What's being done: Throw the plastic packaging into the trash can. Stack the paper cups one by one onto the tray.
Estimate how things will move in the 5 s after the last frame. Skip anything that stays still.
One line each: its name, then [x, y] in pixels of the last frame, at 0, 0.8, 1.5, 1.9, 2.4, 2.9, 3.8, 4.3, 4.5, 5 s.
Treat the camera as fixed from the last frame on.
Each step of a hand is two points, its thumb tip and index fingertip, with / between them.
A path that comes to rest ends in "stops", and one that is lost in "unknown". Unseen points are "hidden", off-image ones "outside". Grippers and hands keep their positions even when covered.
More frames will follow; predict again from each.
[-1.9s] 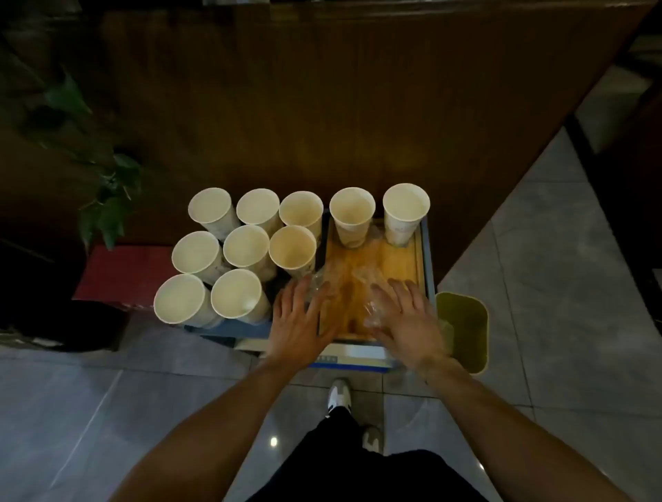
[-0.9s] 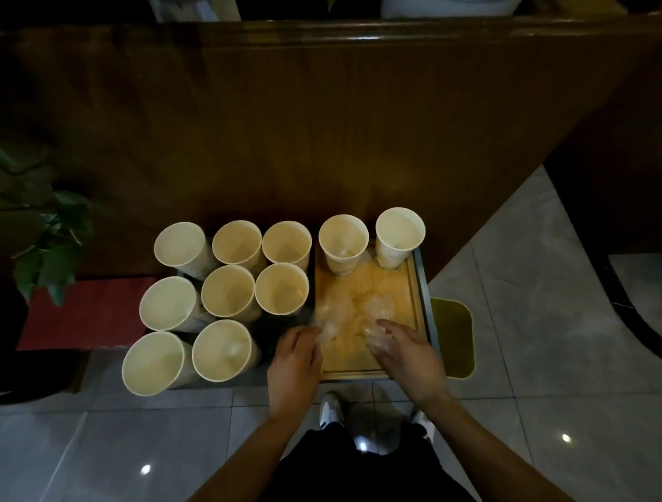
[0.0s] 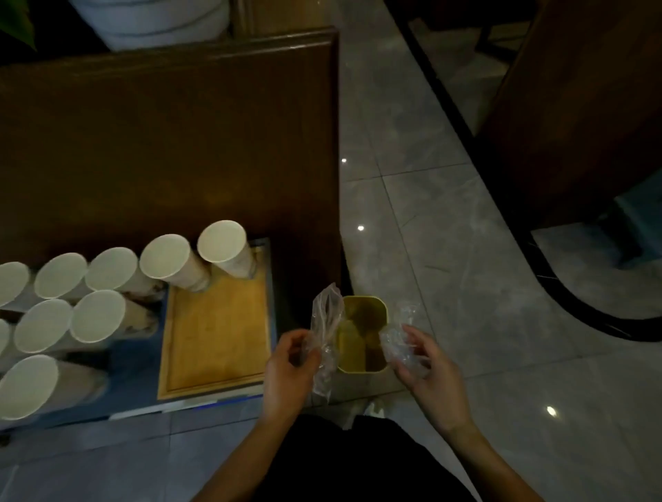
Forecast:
clear plastic wrapper: [326, 336] [370, 346] [353, 353] [360, 335] [357, 324] [357, 324] hidden hidden hidden hidden
clear plastic wrapper: [401, 342] [419, 359] [384, 350] [377, 337] [369, 330] [369, 330] hidden hidden hidden hidden
left hand: [313, 350]/[312, 332] [363, 358]/[360, 348] [350, 358]/[346, 353] [357, 338]/[354, 334] [353, 336]/[347, 332] [365, 319]/[361, 322] [344, 344]/[345, 328] [297, 436]/[296, 418] [268, 479]/[267, 458] outside
right hand: [387, 360]/[398, 328] [411, 374]/[419, 354] [378, 361]/[383, 350] [371, 345]/[376, 337] [367, 341]/[372, 336] [380, 326]/[382, 329] [418, 358]/[409, 340] [373, 387]/[360, 370] [339, 409]/[325, 399] outside/[212, 485]

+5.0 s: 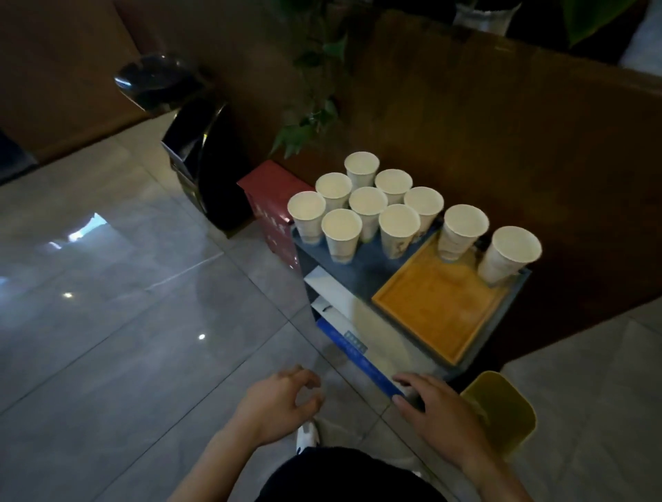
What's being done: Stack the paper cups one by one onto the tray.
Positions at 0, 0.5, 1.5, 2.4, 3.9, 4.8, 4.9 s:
white paper cup: [307, 215] [307, 215] [307, 215] [307, 213] [358, 243] [436, 253] [443, 238]
white paper cup: [342, 234] [342, 234] [342, 234] [341, 230] [396, 288] [493, 299] [504, 287]
left hand: [325, 393]/[324, 383] [268, 352]/[274, 343] [303, 245]/[299, 222] [307, 233]/[305, 188] [354, 260]/[362, 218] [439, 267]/[438, 224] [447, 252]/[443, 207]
right hand: [396, 396]/[390, 378] [335, 362]/[337, 346] [339, 250]/[352, 224] [315, 231]/[357, 212] [375, 285]/[420, 277] [484, 294]/[530, 284] [493, 283]/[545, 271]

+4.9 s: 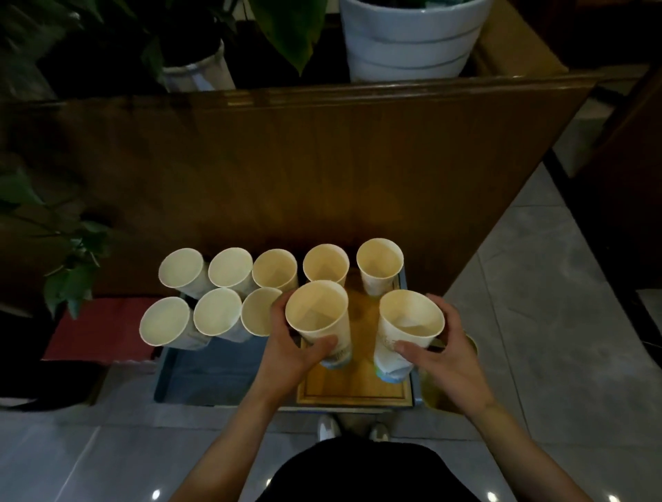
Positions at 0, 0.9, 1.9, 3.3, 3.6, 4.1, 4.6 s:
white paper cup: [322, 320] [320, 239] [334, 263] [329, 275] stops
white paper cup: [407, 331] [394, 231] [379, 256] [378, 263] stops
left hand: [336, 339]/[299, 287] [337, 258]/[296, 211] [354, 274]/[313, 238] [353, 305]/[307, 268] [340, 354]/[325, 329] [291, 426]/[287, 408] [215, 392]/[215, 367]
right hand: [398, 347]/[426, 293] [379, 252]/[416, 201] [364, 275]/[393, 235] [386, 318]/[399, 293] [387, 357]/[386, 339] [366, 397]/[361, 379] [285, 368]/[294, 334]

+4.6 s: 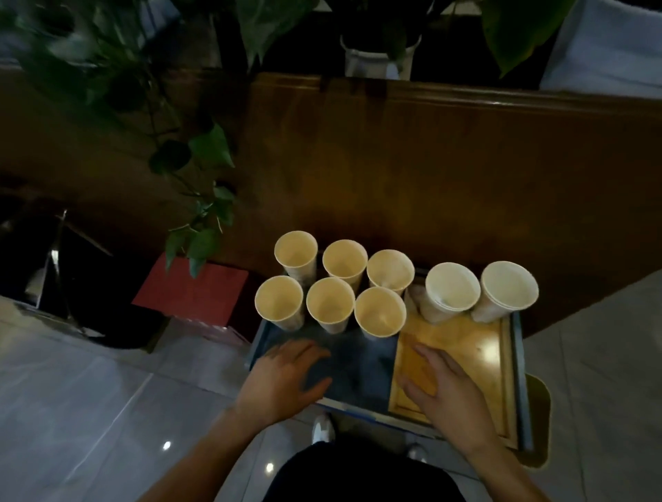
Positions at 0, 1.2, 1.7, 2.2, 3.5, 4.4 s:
white paper cup: [280, 302] [284, 300] [283, 305] [314, 361] [464, 365] [462, 257]
white paper cup: [380, 314] [375, 311] [374, 323] [393, 371] [558, 382] [565, 259]
left hand: [330, 382]/[328, 357] [298, 323]/[282, 268] [293, 327]/[276, 273] [318, 361]/[308, 317] [476, 376]/[472, 319] [484, 268]/[468, 214]
right hand: [403, 377]/[411, 344] [349, 322]/[394, 285] [351, 331]/[397, 294] [378, 369]/[412, 332] [552, 393]/[576, 339] [558, 267]/[598, 219]

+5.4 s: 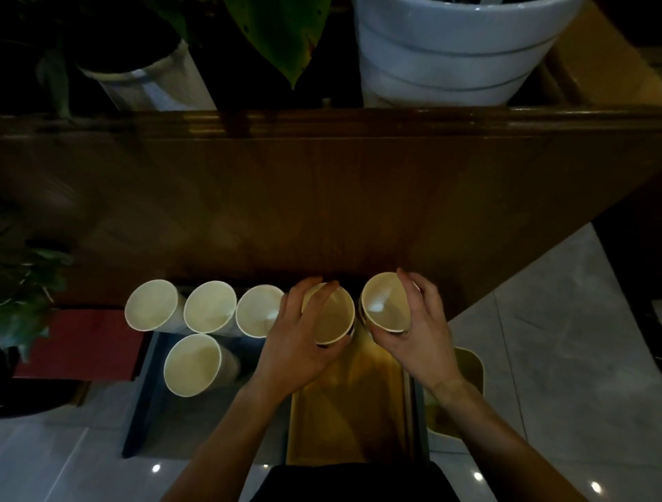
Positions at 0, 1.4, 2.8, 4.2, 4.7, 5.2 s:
white paper cup: [389, 303] [386, 311] [377, 314] stops
white paper cup: [261, 312] [261, 312] [261, 312] [255, 313] [251, 317] [231, 359]
left hand: [353, 339]/[334, 279] [361, 347]/[331, 292] [245, 496]/[248, 451] [215, 395]/[183, 323] [215, 395]/[189, 330] [202, 398]/[176, 337]
right hand: [367, 326]/[399, 268] [369, 342]/[404, 282] [315, 469]/[314, 437] [248, 336]/[247, 277] [239, 339]/[246, 284] [211, 374]/[232, 308]

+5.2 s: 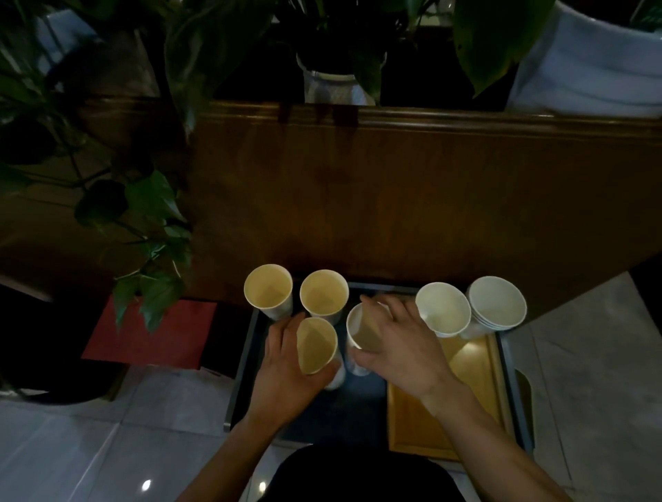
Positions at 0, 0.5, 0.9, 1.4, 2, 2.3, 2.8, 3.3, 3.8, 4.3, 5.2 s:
white paper cup: [320, 351] [348, 370] [386, 383] [428, 377] [464, 294] [461, 282] [456, 287] [454, 296] [451, 303] stops
white paper cup: [365, 335] [422, 387] [471, 417] [519, 403] [594, 305] [568, 284] [536, 283] [507, 292] [496, 298] [494, 298] [508, 303]
left hand: [337, 370]/[307, 313] [355, 376]/[336, 325] [388, 380]/[380, 335] [438, 382]/[425, 325] [485, 321]/[458, 245] [483, 302]/[454, 235] [482, 308]/[450, 248] [479, 321]/[457, 263] [473, 326]/[454, 272] [472, 326]/[451, 275] [461, 336]/[429, 290]
right hand: [351, 346]/[362, 290] [412, 396]/[421, 337] [459, 419]/[469, 366] [512, 401]/[518, 347] [583, 314]/[602, 251] [544, 292]/[581, 236] [512, 295]/[532, 245] [482, 310]/[501, 261] [472, 316]/[489, 269] [472, 318]/[487, 270] [507, 344]/[525, 299]

